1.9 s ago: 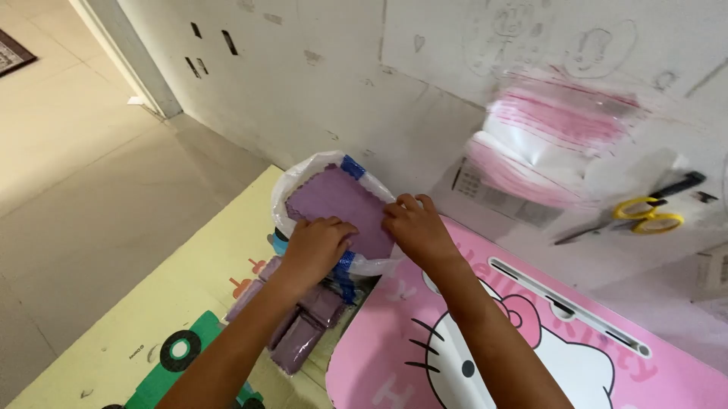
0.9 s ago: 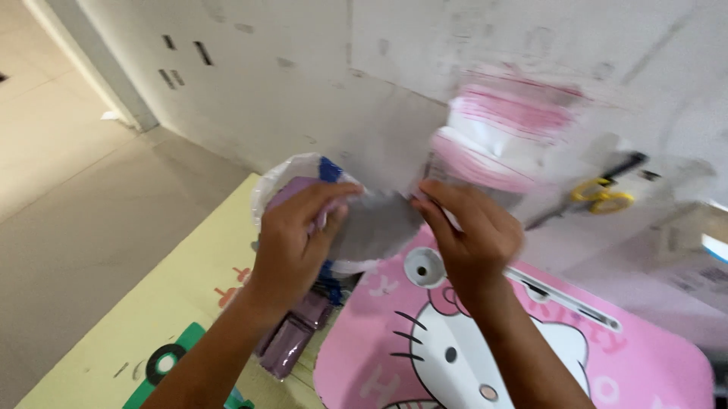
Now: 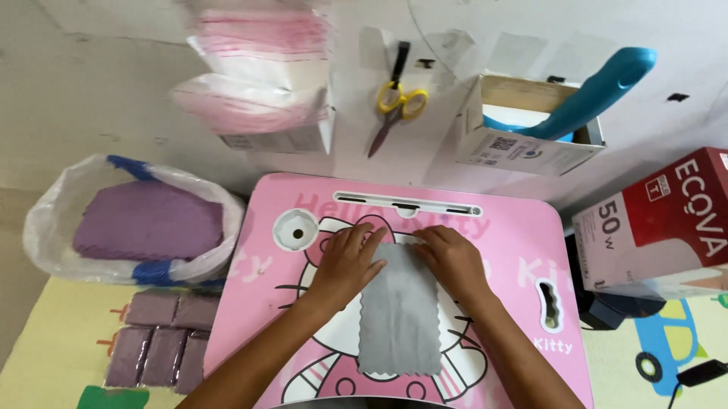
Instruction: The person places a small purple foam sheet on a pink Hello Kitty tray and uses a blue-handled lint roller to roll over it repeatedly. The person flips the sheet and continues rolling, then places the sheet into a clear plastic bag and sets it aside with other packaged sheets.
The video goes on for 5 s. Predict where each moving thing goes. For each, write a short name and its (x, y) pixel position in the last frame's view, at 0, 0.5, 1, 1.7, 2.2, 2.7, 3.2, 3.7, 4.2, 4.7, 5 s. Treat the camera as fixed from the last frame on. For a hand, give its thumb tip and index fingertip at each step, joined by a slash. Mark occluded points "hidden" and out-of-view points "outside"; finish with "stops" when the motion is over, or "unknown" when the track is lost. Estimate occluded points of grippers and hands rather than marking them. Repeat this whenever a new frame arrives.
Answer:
blue-handled lint roller: (552, 125) (552, 125) (552, 125) (649, 32) (491, 353) (423, 332) (384, 260) (431, 381) (413, 258) (442, 360) (442, 369)
left hand: (381, 260)/(383, 231) (386, 289)/(385, 257) (382, 280)/(387, 253) (379, 277)/(386, 250) (384, 279)/(388, 254) (361, 261)/(375, 245) (331, 243)/(348, 223) (373, 265)/(375, 238) (359, 256)/(368, 238) (373, 265)/(369, 237) (373, 266)/(370, 237)
right hand: (417, 245)/(417, 234) (416, 235)/(414, 225) (524, 131)/(522, 127) outside/(709, 29) (525, 389)/(508, 358) (431, 366)/(434, 336) (392, 288)/(393, 262) outside/(443, 390) (409, 291)/(423, 261) (456, 403)/(457, 366) (470, 401)/(456, 372)

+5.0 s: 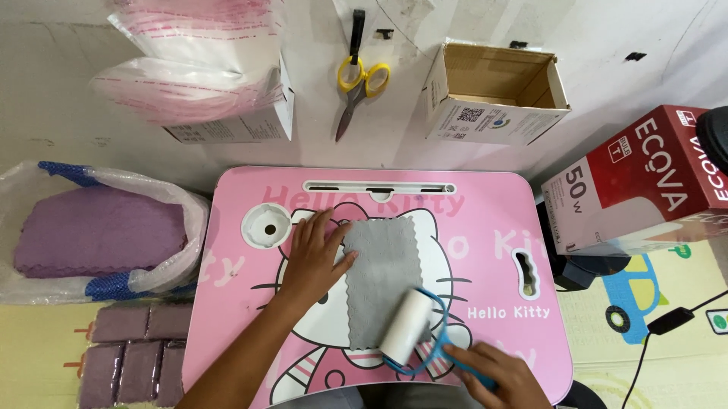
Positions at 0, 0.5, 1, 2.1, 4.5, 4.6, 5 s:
blue-handled lint roller: (431, 345) (396, 325) (413, 335) (411, 355) hidden (414, 341) (401, 241)
right hand: (460, 372)/(445, 346) (426, 352)/(407, 327) (430, 374)/(423, 344) (405, 405)/(426, 361) unknown

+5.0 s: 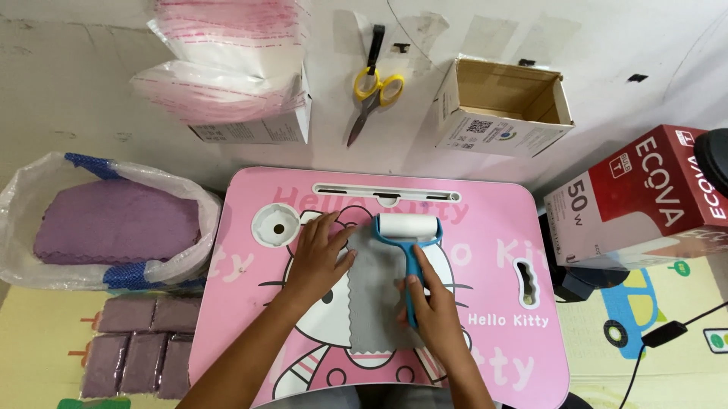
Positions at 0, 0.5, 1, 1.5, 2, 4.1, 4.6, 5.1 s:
blue-handled lint roller: (408, 244) (435, 359) (386, 314) (425, 361) (394, 302) hidden (558, 130) (527, 90)
right hand: (413, 278)/(418, 244) (460, 402)/(447, 374) (410, 335)/(392, 322) (453, 397)/(438, 376) (410, 337)/(404, 310) unknown

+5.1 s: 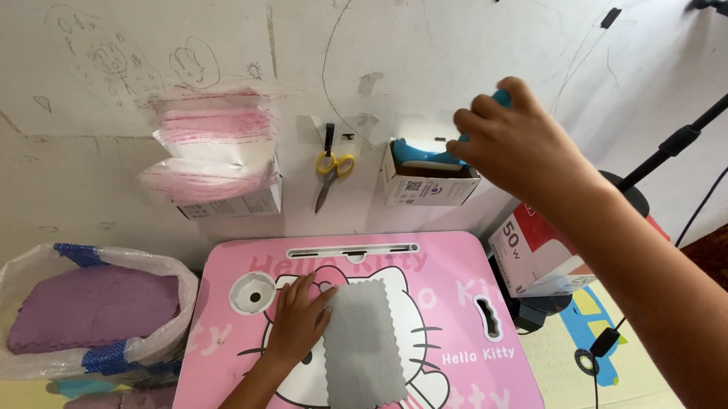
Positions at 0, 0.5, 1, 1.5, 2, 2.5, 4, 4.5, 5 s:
purple and grey scalloped sheet: (363, 342) (363, 342) (363, 342) (367, 342) (366, 332) (365, 323) (375, 339) stops
blue-handled lint roller: (449, 156) (435, 163) (449, 167) stops
left hand: (327, 307)/(334, 286) (331, 309)/(335, 288) (333, 296)/(330, 279) (328, 291)/(329, 282) (330, 279)/(333, 273) (332, 270)/(334, 266) (338, 363)/(347, 366) (334, 366)/(345, 369) (342, 370)/(340, 370)
right hand: (500, 150)/(462, 149) (466, 153)/(449, 166) (398, 259)/(394, 263) (389, 287)/(380, 274) (388, 275)/(385, 272) (387, 266)/(384, 260) (412, 359)/(410, 353) (414, 358)/(410, 356) (421, 361)/(414, 357)

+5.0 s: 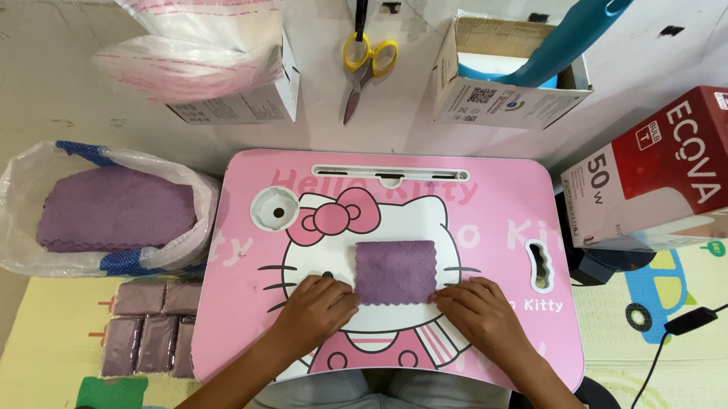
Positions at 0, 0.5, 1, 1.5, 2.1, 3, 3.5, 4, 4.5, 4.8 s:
purple and grey scalloped sheet: (396, 273) (395, 272) (395, 261) (384, 258) stops
blue-handled lint roller: (530, 72) (530, 72) (530, 72) (530, 72) (530, 72) outside (463, 257) (420, 287) (416, 280) (403, 239)
left hand: (355, 301)/(353, 302) (358, 301)/(359, 303) (342, 275)/(350, 277) (338, 237)/(349, 234) (366, 282)/(354, 228) (366, 281)/(357, 228) (369, 290)/(360, 226) (368, 293)/(359, 225) stops
right hand: (443, 304)/(435, 300) (444, 300)/(435, 297) (425, 308)/(418, 302) (371, 326)/(364, 310) (500, 138)/(461, 119) outside (495, 294)/(488, 262) (434, 329)/(435, 294) (423, 324)/(427, 289) (410, 279)/(412, 248)

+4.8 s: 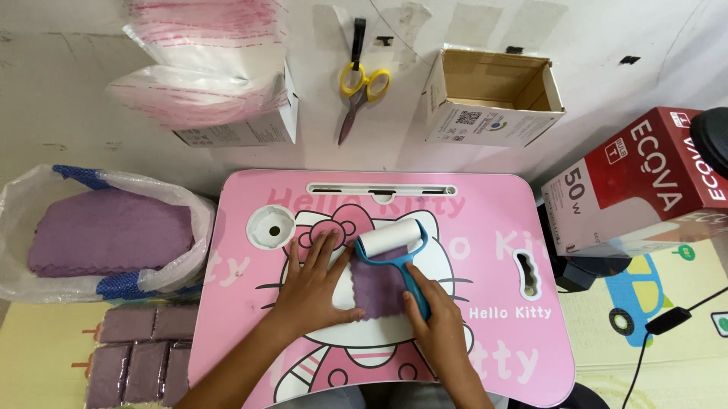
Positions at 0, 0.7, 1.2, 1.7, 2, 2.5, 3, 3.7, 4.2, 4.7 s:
purple and grey scalloped sheet: (382, 276) (382, 276) (382, 276) (382, 276) (382, 276) (382, 276) (382, 276) (384, 276) (387, 283) (417, 270)
blue-handled lint roller: (398, 257) (433, 311) (397, 278) (417, 322) (400, 258) (431, 323) (396, 277) (440, 342) (477, 318) (490, 315)
left hand: (365, 314)/(352, 244) (366, 315)/(352, 243) (366, 315)/(350, 242) (367, 315)/(351, 241) (365, 315)/(349, 243) (366, 316)/(350, 242) (365, 316)/(350, 241) (369, 306)/(362, 250) (386, 270)/(414, 266) (405, 251)/(412, 250)
right hand: (408, 296)/(409, 266) (457, 343)/(448, 318) (416, 312)/(409, 285) (424, 364)/(432, 330) (405, 298)/(411, 264) (448, 362)/(445, 329) (421, 313)/(408, 280) (464, 376)/(457, 350) (497, 358)/(499, 330) (505, 355)/(511, 329)

